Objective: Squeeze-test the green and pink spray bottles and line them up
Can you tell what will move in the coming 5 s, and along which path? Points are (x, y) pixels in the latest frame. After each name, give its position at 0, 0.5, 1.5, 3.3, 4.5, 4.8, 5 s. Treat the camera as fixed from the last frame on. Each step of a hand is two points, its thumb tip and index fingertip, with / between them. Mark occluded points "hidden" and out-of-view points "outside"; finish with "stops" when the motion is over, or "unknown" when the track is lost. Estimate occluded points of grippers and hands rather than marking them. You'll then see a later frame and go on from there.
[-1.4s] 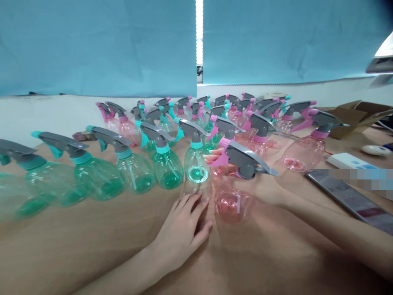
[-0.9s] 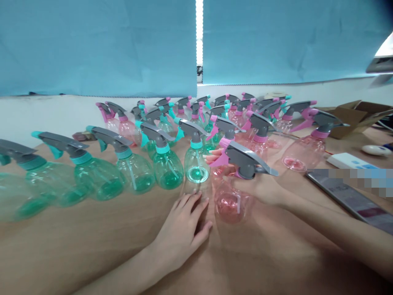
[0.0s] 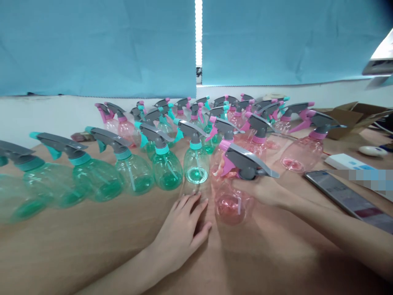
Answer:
right hand: (233, 181)/(245, 180) (216, 180)/(217, 174) (225, 194)/(214, 167) (228, 182)/(232, 183) (218, 187)/(214, 177) unknown

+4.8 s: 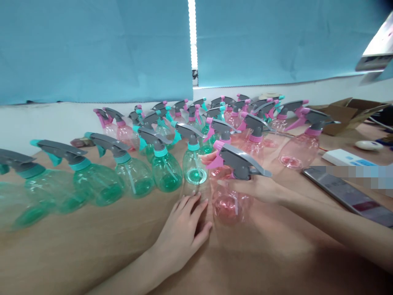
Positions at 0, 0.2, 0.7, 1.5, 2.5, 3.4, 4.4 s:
pink spray bottle with grey head: (233, 191) (232, 191) (232, 191) (233, 191) (233, 191) (271, 181) (275, 143)
left hand: (208, 223)/(208, 203) (208, 223)/(208, 203) (208, 222)/(209, 203) (208, 222)/(208, 203) (208, 222)/(209, 202) (235, 226)/(235, 206) (269, 209)/(273, 193)

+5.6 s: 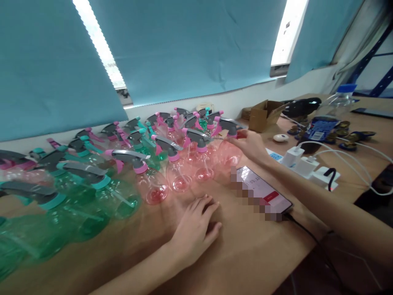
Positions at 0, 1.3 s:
pink spray bottle with grey head: (228, 149) (157, 247)
left hand: (217, 225)/(219, 207) outside/(157, 234)
right hand: (226, 137)/(229, 136) (109, 268)/(105, 260)

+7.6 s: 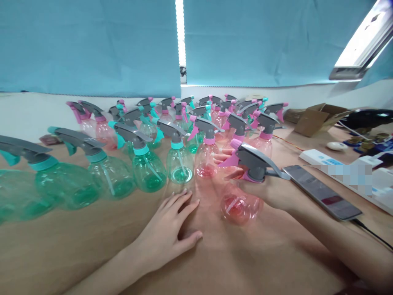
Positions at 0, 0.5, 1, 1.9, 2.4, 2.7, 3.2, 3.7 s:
pink spray bottle with grey head: hidden hidden (248, 191) hidden hidden (233, 188) (223, 184) (226, 187)
left hand: (199, 233)/(199, 202) (198, 234)/(199, 202) (198, 233)/(200, 202) (198, 232)/(200, 202) (198, 232)/(199, 203) (198, 232)/(199, 202) (198, 219)/(198, 195) (197, 219)/(197, 196)

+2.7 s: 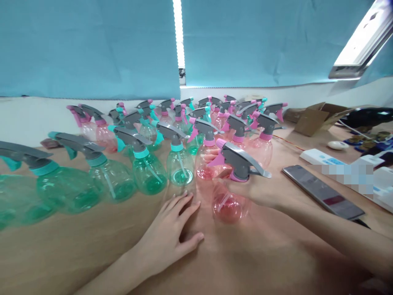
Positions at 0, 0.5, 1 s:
pink spray bottle with grey head: (234, 190) (224, 186) (227, 189)
left hand: (200, 235)/(200, 205) (200, 221)/(199, 197) (198, 221)/(198, 198)
right hand: (225, 180)/(220, 176) (210, 177)/(210, 175) (210, 184)/(206, 177)

